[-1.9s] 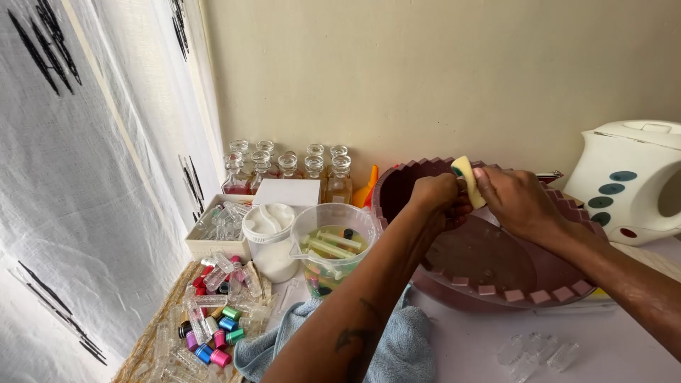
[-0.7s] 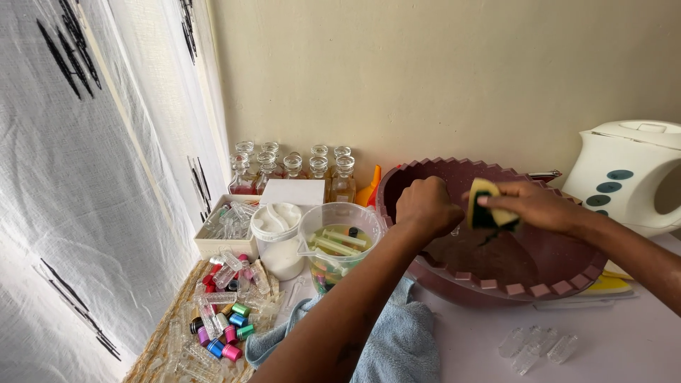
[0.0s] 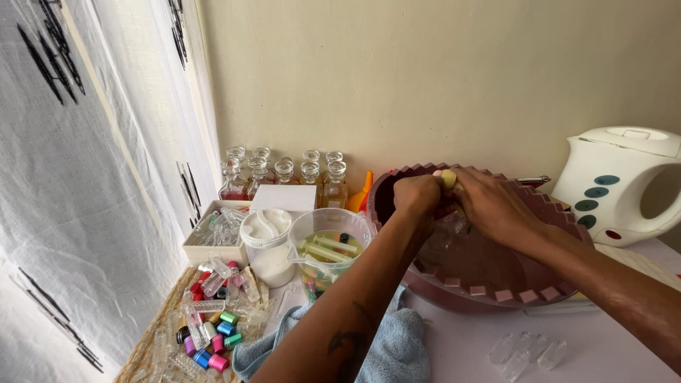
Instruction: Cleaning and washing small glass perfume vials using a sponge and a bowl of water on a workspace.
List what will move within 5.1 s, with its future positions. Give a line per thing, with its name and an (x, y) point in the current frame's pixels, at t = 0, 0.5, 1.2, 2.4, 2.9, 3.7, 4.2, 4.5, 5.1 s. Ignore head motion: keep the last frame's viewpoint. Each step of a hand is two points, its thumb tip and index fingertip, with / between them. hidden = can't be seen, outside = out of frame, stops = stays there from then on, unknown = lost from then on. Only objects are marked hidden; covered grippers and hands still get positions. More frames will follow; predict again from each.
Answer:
yellow and green sponge: (448, 179) (451, 186) (448, 193) (480, 224) (464, 196) (450, 208) (492, 273) (475, 267) (450, 190)
small clear glass vial: hidden hidden hidden (437, 205) (443, 192) (435, 198) (441, 205) (441, 207) hidden
left hand: (437, 171)/(442, 186) (447, 158)/(442, 180) (436, 182)/(439, 195) (427, 198)/(428, 193) (434, 188)/(436, 183) (432, 194)/(435, 185) (422, 197)/(433, 190) (422, 195)/(428, 186) (434, 196)/(434, 189)
right hand: (457, 191)/(444, 174) (450, 198)/(439, 176) (455, 202)/(451, 201) (481, 217)/(476, 220) (465, 193)/(471, 204) (451, 217)/(460, 213) (487, 278)/(497, 270) (473, 262)/(469, 265) (451, 186)/(447, 164)

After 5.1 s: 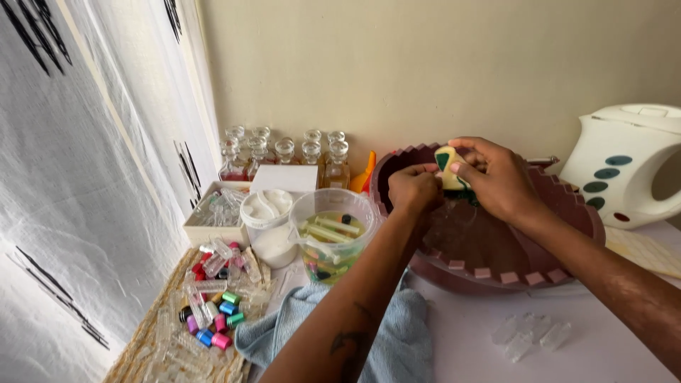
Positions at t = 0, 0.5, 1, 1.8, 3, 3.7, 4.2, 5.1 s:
yellow and green sponge: (452, 172) (459, 178) (459, 175) (464, 171) (502, 144) (524, 120) (499, 137) (489, 156)
left hand: (435, 179)/(436, 171) (444, 178)/(445, 177) (448, 176)/(454, 176) (454, 182)/(457, 180) (488, 137)/(488, 126) (503, 135)/(509, 134) (470, 153)/(473, 151) (466, 161)/(465, 162)
right hand: (454, 168)/(450, 145) (440, 192)/(443, 166) (464, 178)/(453, 155) (465, 183)/(449, 158) (499, 156)/(483, 125) (508, 125)/(516, 120) (487, 137)/(492, 133) (480, 148)/(476, 137)

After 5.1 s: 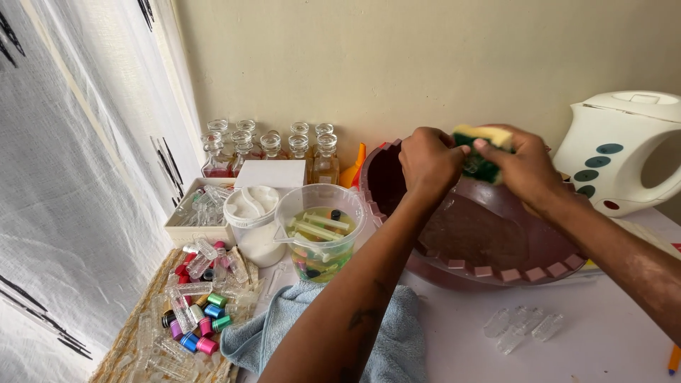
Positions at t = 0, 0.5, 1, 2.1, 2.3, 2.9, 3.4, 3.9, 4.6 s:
yellow and green sponge: (481, 150) (468, 160) (456, 161) (455, 174) (471, 185) (480, 201) (472, 164) (470, 165) (473, 174)
left hand: (458, 156)/(456, 156) (452, 148)/(449, 152) (450, 154)/(450, 152) (425, 142)/(427, 143) (415, 143)/(419, 143) (423, 156)/(426, 150) (439, 150)/(443, 152) (459, 141)/(462, 148) (459, 173)/(456, 154)
right hand: (471, 142)/(468, 130) (460, 159)/(450, 139) (459, 162)/(465, 166) (447, 170)/(448, 173) (456, 201)/(455, 172) (468, 193)/(462, 196) (465, 148)/(468, 135) (466, 135)/(481, 159) (467, 145)/(462, 158)

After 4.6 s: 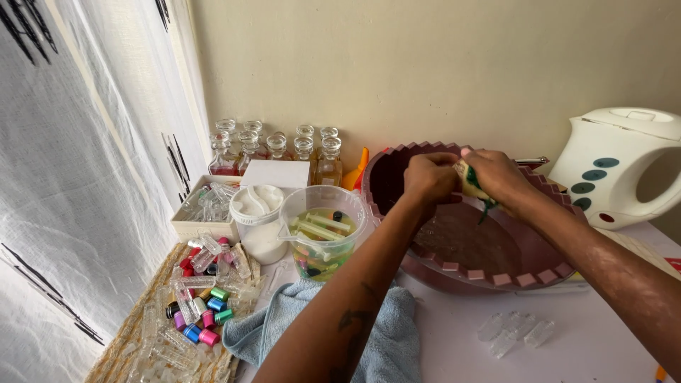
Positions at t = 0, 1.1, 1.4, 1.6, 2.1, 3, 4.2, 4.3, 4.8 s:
yellow and green sponge: (472, 182) (477, 253) stops
small clear glass vial: hidden hidden hidden hidden hidden (443, 181) (451, 171) (457, 170) (456, 179)
left hand: (459, 181)/(457, 162) (423, 214)/(422, 214) (420, 187)/(418, 189) (410, 192)/(407, 196) (416, 189)/(410, 194) (437, 199)/(432, 189) (420, 195)/(415, 201) (425, 191)/(421, 194) (450, 193)/(443, 189)
right hand: (467, 155)/(463, 166) (449, 236)/(446, 232) (434, 233)/(433, 235) (436, 234)/(433, 229) (435, 236)/(419, 210) (453, 183)/(453, 162) (462, 177)/(447, 166) (462, 179)/(450, 163) (463, 185)/(459, 168)

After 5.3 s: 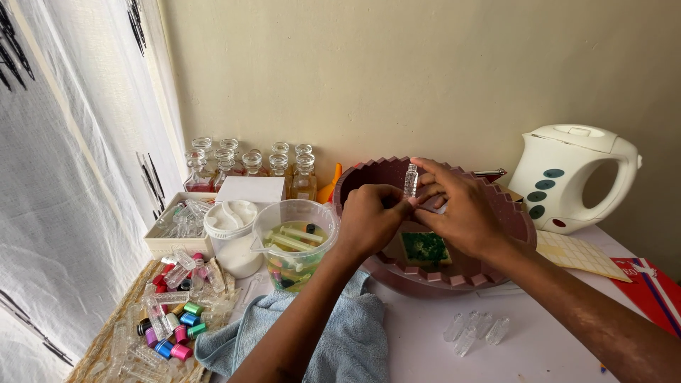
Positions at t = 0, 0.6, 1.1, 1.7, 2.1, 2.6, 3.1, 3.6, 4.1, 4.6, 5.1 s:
small clear glass vial: (411, 182) (447, 147) (421, 196) (417, 199) (454, 144) (421, 196) (461, 158) (437, 181) (426, 186) (463, 154) (443, 165)
left hand: (411, 200)/(409, 208) (397, 228)/(391, 228) (392, 248)/(377, 264) (398, 272)/(387, 252) (398, 272)/(387, 254) (397, 274)/(387, 253) (396, 275)/(387, 254) (398, 281)/(385, 253) stops
right hand: (411, 211)/(414, 159) (426, 166)/(452, 147) (421, 199)/(426, 164) (421, 200)/(423, 174) (436, 170)/(458, 134) (426, 203)/(430, 184) (440, 177)/(459, 157) (433, 200)/(445, 179) (431, 184)/(441, 196) (435, 187)/(470, 199) (435, 186)/(451, 151)

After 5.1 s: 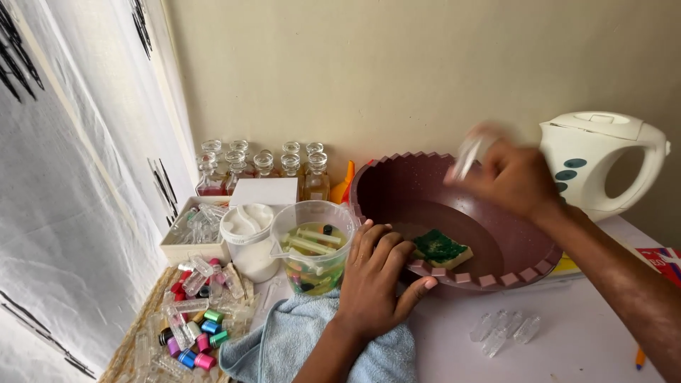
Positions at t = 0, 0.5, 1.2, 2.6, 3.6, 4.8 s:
small clear glass vial: (467, 157) (450, 206) (456, 210) (459, 224) (452, 218) (471, 201)
right hand: (459, 180)/(475, 143) (456, 217)/(452, 182) (449, 216)/(444, 208) (468, 227)/(460, 229) (452, 225)/(452, 219) (480, 205)/(468, 194)

